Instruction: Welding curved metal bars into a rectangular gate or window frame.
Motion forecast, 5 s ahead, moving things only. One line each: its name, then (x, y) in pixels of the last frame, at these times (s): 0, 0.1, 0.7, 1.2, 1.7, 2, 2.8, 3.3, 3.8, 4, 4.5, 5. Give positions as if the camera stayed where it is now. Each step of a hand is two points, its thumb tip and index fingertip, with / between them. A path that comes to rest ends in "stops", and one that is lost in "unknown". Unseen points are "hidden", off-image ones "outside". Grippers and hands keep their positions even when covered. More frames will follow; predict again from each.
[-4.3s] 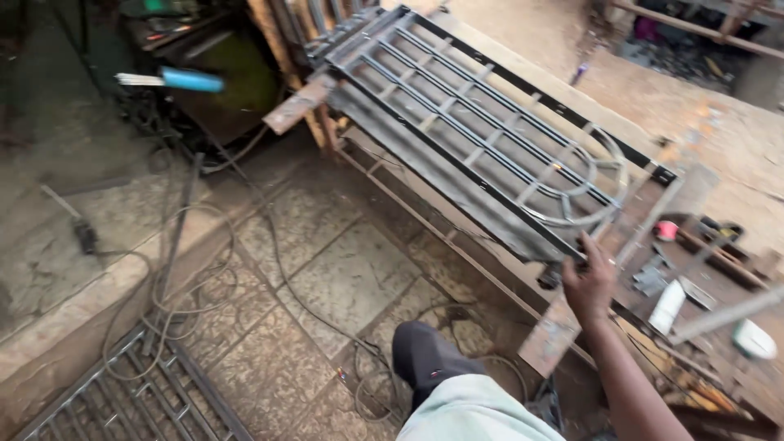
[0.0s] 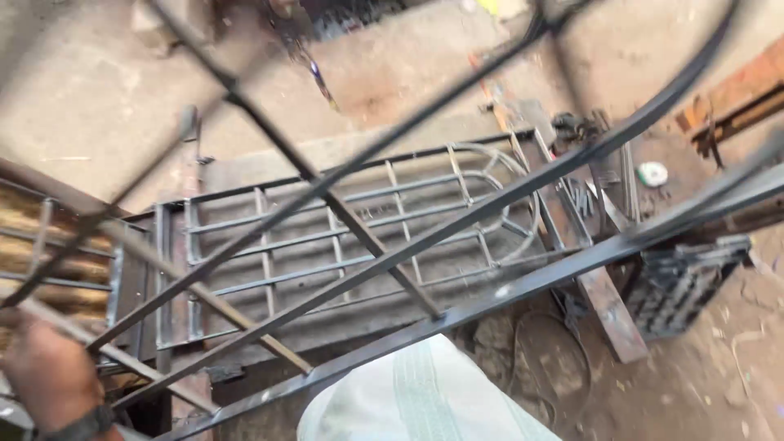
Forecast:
steel grille with arched bars: (355, 208) (354, 198) (340, 242) (337, 247) (335, 240) (337, 245) (339, 253) (336, 249) (342, 251) (338, 252) (341, 256) (343, 263)
left hand: (19, 314)/(69, 324) (97, 296)/(86, 303) (214, 256)/(197, 275) (211, 262)/(195, 277) (222, 372)/(209, 352) (215, 370)/(216, 357) (207, 381)/(209, 366) (210, 370)/(209, 358) (212, 372)/(212, 361) (212, 371)/(213, 361) (215, 380)/(214, 366) (233, 350)/(215, 355)

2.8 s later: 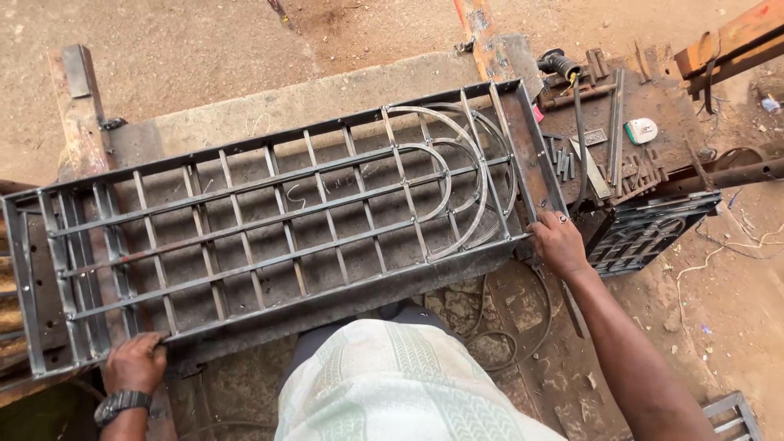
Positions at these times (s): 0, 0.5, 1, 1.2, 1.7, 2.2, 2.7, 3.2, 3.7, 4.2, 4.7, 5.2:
steel grille with arched bars: (287, 218) (283, 214) (290, 215) (285, 218) (288, 222) (293, 228) (306, 236) (363, 208) (368, 209) (364, 192) stops
left hand: (161, 350)/(161, 335) (162, 339)/(160, 328) (163, 343)/(162, 332) (164, 342)/(163, 332) (168, 350)/(165, 336) (188, 315)/(170, 320) (185, 323)/(173, 332) (264, 302)/(253, 309) (292, 290)/(278, 299) (244, 328)/(236, 305) (230, 326)/(228, 314) (226, 326)/(226, 315)
right hand: (537, 233)/(533, 228) (530, 241)/(530, 232) (530, 236)/(531, 230) (530, 237)/(532, 229) (529, 243)/(537, 221) (529, 194)/(538, 188) (554, 185)/(559, 184) (600, 169)/(606, 168) (610, 164)/(616, 163) (600, 177)/(613, 165) (576, 218)/(583, 199) (583, 204)/(583, 208)

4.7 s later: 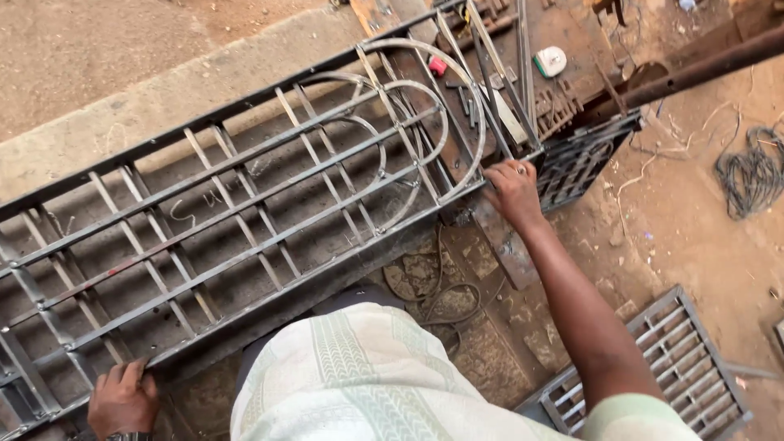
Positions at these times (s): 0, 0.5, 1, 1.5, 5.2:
steel grille with arched bars: (257, 202) (264, 211) (265, 258) (321, 311) (187, 418)
left hand: (147, 376)/(142, 364) (141, 378)/(139, 367) (146, 373)/(139, 363) (181, 352)/(119, 345) outside
right hand: (486, 191)/(488, 171) (491, 174)/(491, 179) (504, 173)/(493, 177) (525, 316)/(536, 299) outside

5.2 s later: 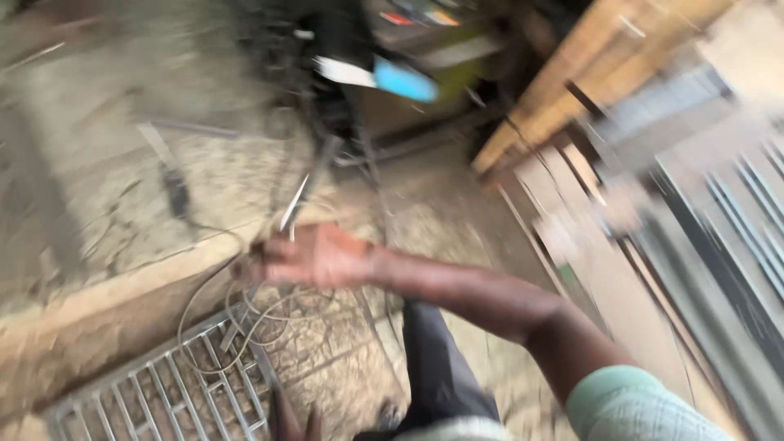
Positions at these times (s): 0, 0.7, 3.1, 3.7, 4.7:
thin welding electrode: (294, 202) (436, 360) outside outside outside
left hand: (324, 386)/(276, 365) (427, 374)/(418, 361) outside outside outside
right hand: (298, 254)/(270, 242) outside outside outside outside

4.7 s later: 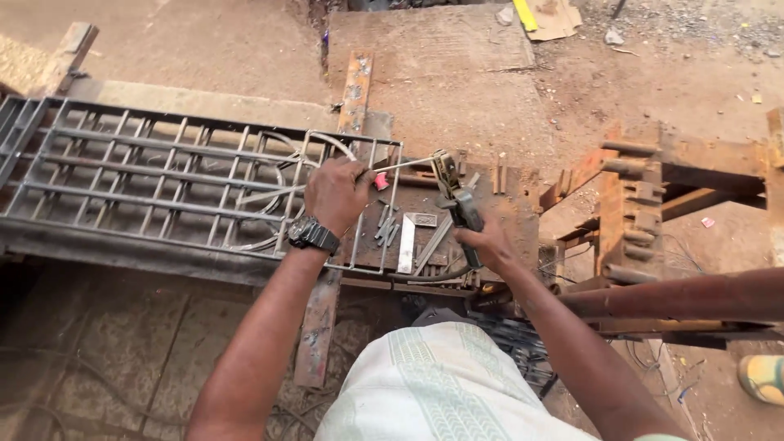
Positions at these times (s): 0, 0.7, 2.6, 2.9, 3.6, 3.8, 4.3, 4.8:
black and blue electrode holder: (457, 198) (454, 200) (628, 119) (566, 90) (626, 101) (638, 103) (555, 88) (479, 119)
thin welding electrode: (374, 170) (348, 157) hidden (433, 16) outside outside (418, 13) (382, 102)
left hand: (371, 174)/(363, 172) (338, 161)/(314, 162) (410, 221)/(390, 219) (411, 226)/(403, 224) (346, 163)/(353, 164) (346, 169)/(356, 169) (356, 168)/(353, 172) (356, 171)/(354, 177)
right hand: (456, 235)/(460, 221) (455, 246)/(444, 208) (631, 89)/(623, 102) (586, 88)/(561, 98) unknown

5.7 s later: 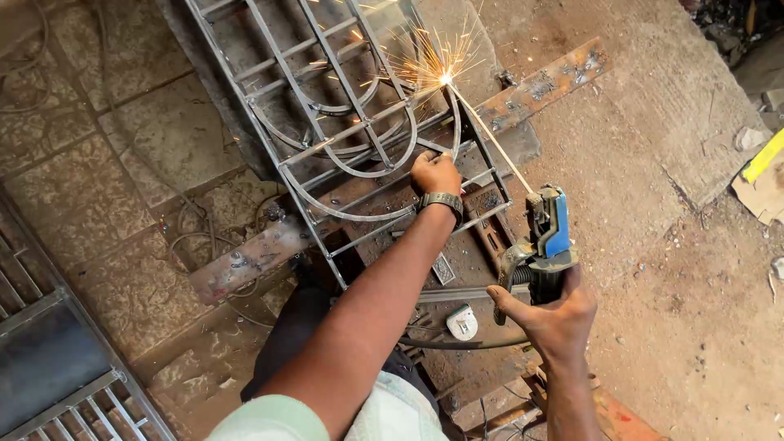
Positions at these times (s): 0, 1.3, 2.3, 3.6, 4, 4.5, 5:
black and blue electrode holder: (546, 249) (541, 308) (536, 303) (585, 347) (582, 347) (557, 332) (550, 325)
thin welding electrode: (491, 138) (473, 191) (479, 204) (529, 206) (529, 217) (501, 215) (497, 216)
left hand: (448, 152)/(445, 156) (449, 150)/(447, 149) (453, 168)/(451, 167) (452, 156)/(450, 160) (449, 155)/(447, 158) (443, 162)/(444, 157) (439, 166)/(445, 162)
right hand: (495, 288)/(538, 255) (493, 355)/(529, 316) (488, 356)/(525, 310) (524, 386)/(565, 351) (523, 387)/(566, 355) (508, 381)/(557, 346) (504, 373)/(551, 340)

